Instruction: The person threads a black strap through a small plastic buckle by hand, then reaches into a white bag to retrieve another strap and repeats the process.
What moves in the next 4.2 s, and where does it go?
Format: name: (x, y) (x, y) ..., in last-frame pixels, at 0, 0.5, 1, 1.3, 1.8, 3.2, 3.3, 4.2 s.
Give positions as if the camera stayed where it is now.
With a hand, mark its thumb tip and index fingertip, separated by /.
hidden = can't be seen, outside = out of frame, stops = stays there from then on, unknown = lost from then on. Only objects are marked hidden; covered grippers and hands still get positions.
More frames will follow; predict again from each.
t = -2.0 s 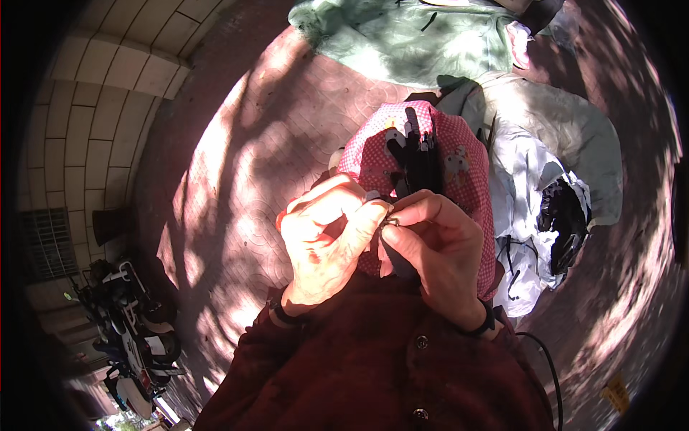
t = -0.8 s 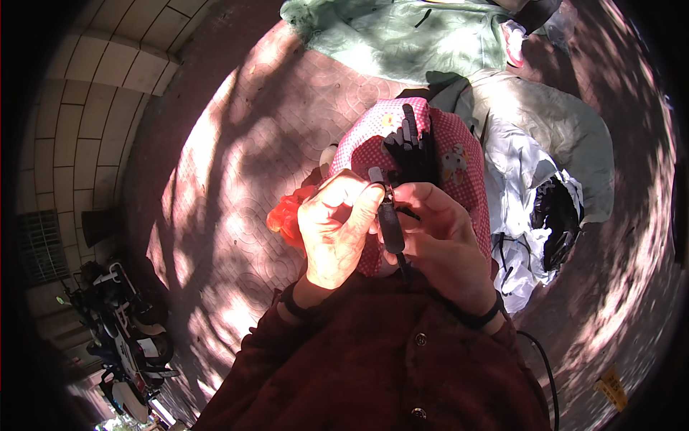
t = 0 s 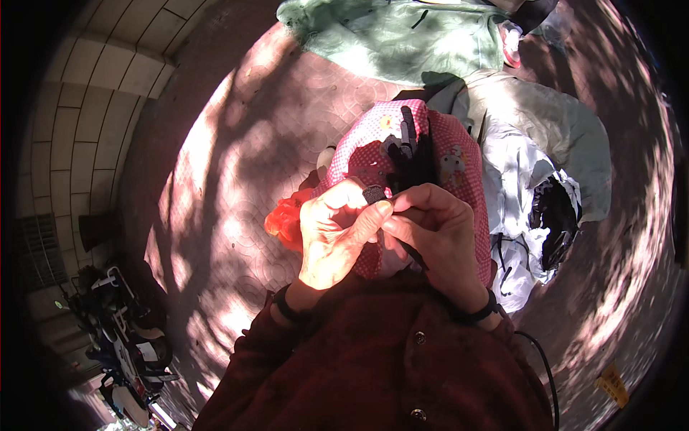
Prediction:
black strap with buckle: (385, 210) (390, 203) (391, 207) (392, 211) (394, 207) (402, 199) (402, 200) (399, 223)
left hand: (382, 205)/(370, 220) (386, 201)/(375, 201) (388, 199)/(380, 200) (391, 200)/(378, 209) (395, 204)/(387, 205) (389, 203)/(398, 181) (385, 200)/(397, 180) (384, 223)/(386, 220)
right hand: (390, 219)/(397, 209) (398, 213)/(405, 204) (392, 224)/(407, 220) (394, 233)/(406, 233) (400, 227)/(411, 224) (429, 206)/(418, 190) (426, 207)/(419, 192) (411, 225)/(412, 219)

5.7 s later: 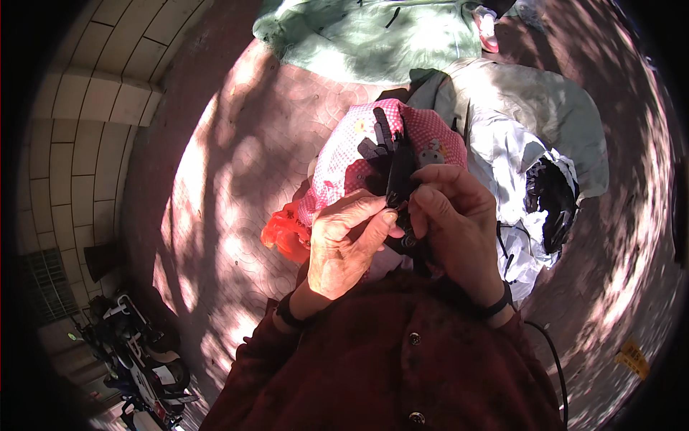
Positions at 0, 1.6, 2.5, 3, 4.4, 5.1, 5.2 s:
black strap with buckle: (397, 197) (394, 206) (383, 219) (381, 225) (396, 195) stops
left hand: (390, 215)/(396, 202) (391, 214)/(389, 185) (383, 222)/(381, 183) (387, 234)/(384, 193) (362, 185)/(369, 174) (349, 178)/(356, 160) (348, 178)/(360, 170)
right hand: (424, 188)/(419, 178) (409, 209)/(405, 208) (391, 206)/(384, 196) (395, 212)/(386, 208) (433, 200)/(435, 190) (409, 202)/(415, 198) (406, 201)/(409, 194)

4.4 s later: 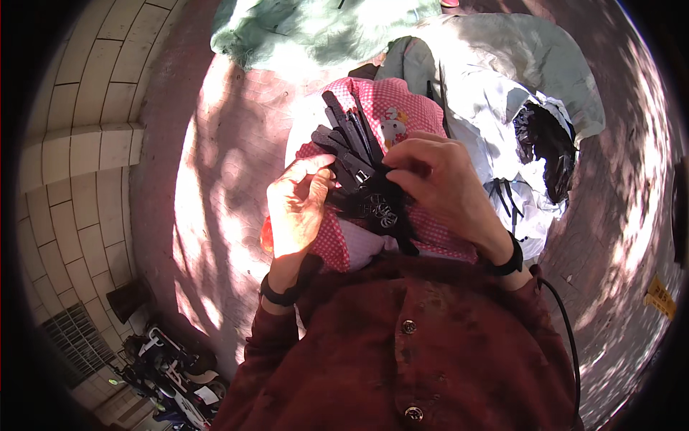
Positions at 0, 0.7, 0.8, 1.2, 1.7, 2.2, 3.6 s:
black strap: hidden (334, 175) (334, 175) (336, 178) (413, 147) (409, 153) (406, 157)
left hand: (328, 174)/(333, 160) (305, 171)/(311, 151) (303, 172)/(316, 160) (312, 178)/(324, 162) (357, 198)/(360, 180) (378, 213)/(379, 202) (369, 213)/(375, 194)
right hand: (401, 173)/(401, 163) (376, 181)/(379, 176) (373, 181)/(372, 173) (351, 188)/(341, 169) (407, 148)/(404, 148) (413, 156)/(410, 156) (412, 159)/(405, 158)

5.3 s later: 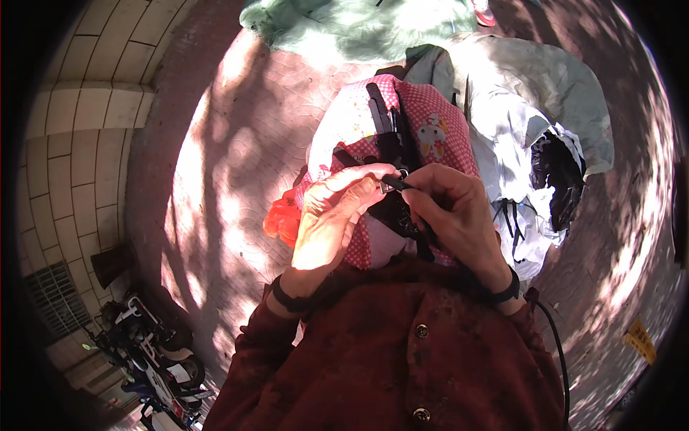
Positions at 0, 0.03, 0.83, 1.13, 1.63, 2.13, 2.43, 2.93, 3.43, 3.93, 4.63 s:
black strap: (403, 187) (403, 188) (391, 187) (393, 193) (394, 197) (393, 194) (390, 196) (387, 197) (390, 227) (383, 245) (380, 253)
small buckle: (384, 186) (385, 187) (370, 179) (373, 187) (377, 192) (378, 187) (382, 193) (388, 197) (388, 226) (383, 245) (381, 253)
left hand: (375, 186)/(384, 166) (376, 187)/(384, 167) (350, 184)/(361, 169) (353, 191)/(364, 173) (364, 200)/(370, 178) (366, 194)/(369, 172) (370, 204)/(376, 183) (374, 198)/(372, 188) (372, 213)/(365, 227) (376, 233)/(373, 242) (371, 234)/(365, 251)
right hand: (409, 197)/(407, 193) (409, 196)/(407, 193) (403, 188)/(396, 193) (406, 195)/(397, 200) (407, 196)/(399, 201) (403, 196)/(399, 186) (403, 199)/(398, 188) (387, 212)/(391, 196) (381, 240)/(391, 221) (374, 260)/(385, 243) (377, 265)/(381, 245)

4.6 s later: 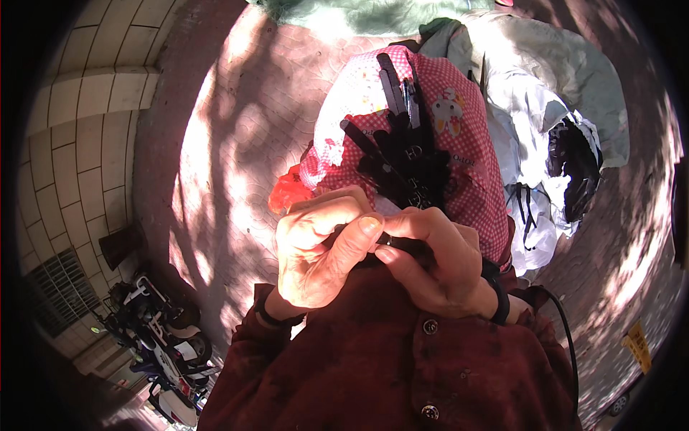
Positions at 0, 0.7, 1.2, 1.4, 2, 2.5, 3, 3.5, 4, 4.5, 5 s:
black strap: (388, 239) (393, 239) (391, 204) (393, 197) (384, 197) (383, 203) (388, 198) (389, 198) (401, 192) (407, 186) (405, 188)
small buckle: (389, 239) (395, 240) (411, 210) (406, 202) (395, 204) (395, 208) (397, 203) (394, 203) (399, 197) (401, 192) (402, 192)
left hand: (378, 218)/(371, 236) (380, 218)/(376, 234) (361, 205)/(378, 206) (382, 210)/(398, 193) (381, 205)/(391, 203) (372, 196)/(397, 217) (379, 202)/(400, 206) (376, 199)/(389, 191) (391, 210)/(392, 197) (391, 194)/(396, 199) (391, 190)/(396, 195)
right hand: (384, 251)/(389, 230) (382, 254)/(396, 231) (398, 228)/(400, 208) (401, 216)/(401, 193) (402, 221)/(395, 189) (411, 215)/(399, 191) (414, 206)/(405, 186) (398, 215)/(402, 185) (403, 205)/(403, 184) (409, 199)/(408, 184) (413, 188)/(412, 175)

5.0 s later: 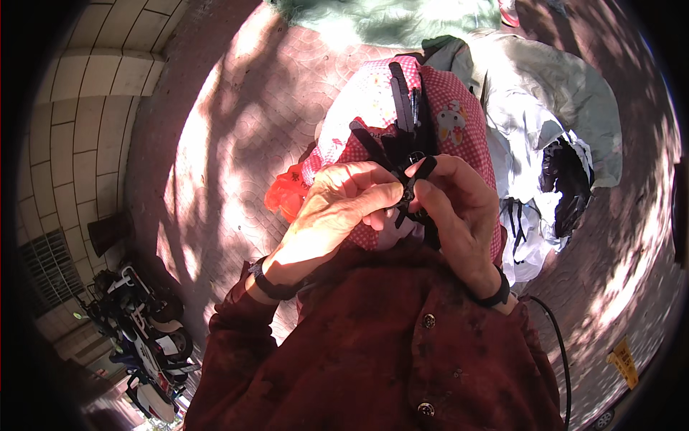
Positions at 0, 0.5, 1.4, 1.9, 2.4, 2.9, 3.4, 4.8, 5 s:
black strap: (410, 189) (410, 180) (399, 175) (392, 163) (391, 161) (395, 164) stops
small buckle: (407, 192) (401, 185) (388, 175) (381, 163) (379, 161) (383, 163) (381, 164) stops
left hand: (397, 189)/(400, 195) (393, 191)/(398, 182) (385, 178)/(384, 176) (375, 173)/(373, 170) (372, 171)/(369, 170) (376, 172)/(373, 171) stops
right hand: (417, 188)/(418, 177) (419, 182)/(423, 185) (414, 185)/(412, 182) (415, 162)/(410, 177) (419, 162)/(407, 171) (414, 163)/(407, 169) (411, 169)/(409, 173) (406, 179)/(416, 179) (405, 179)/(414, 179)

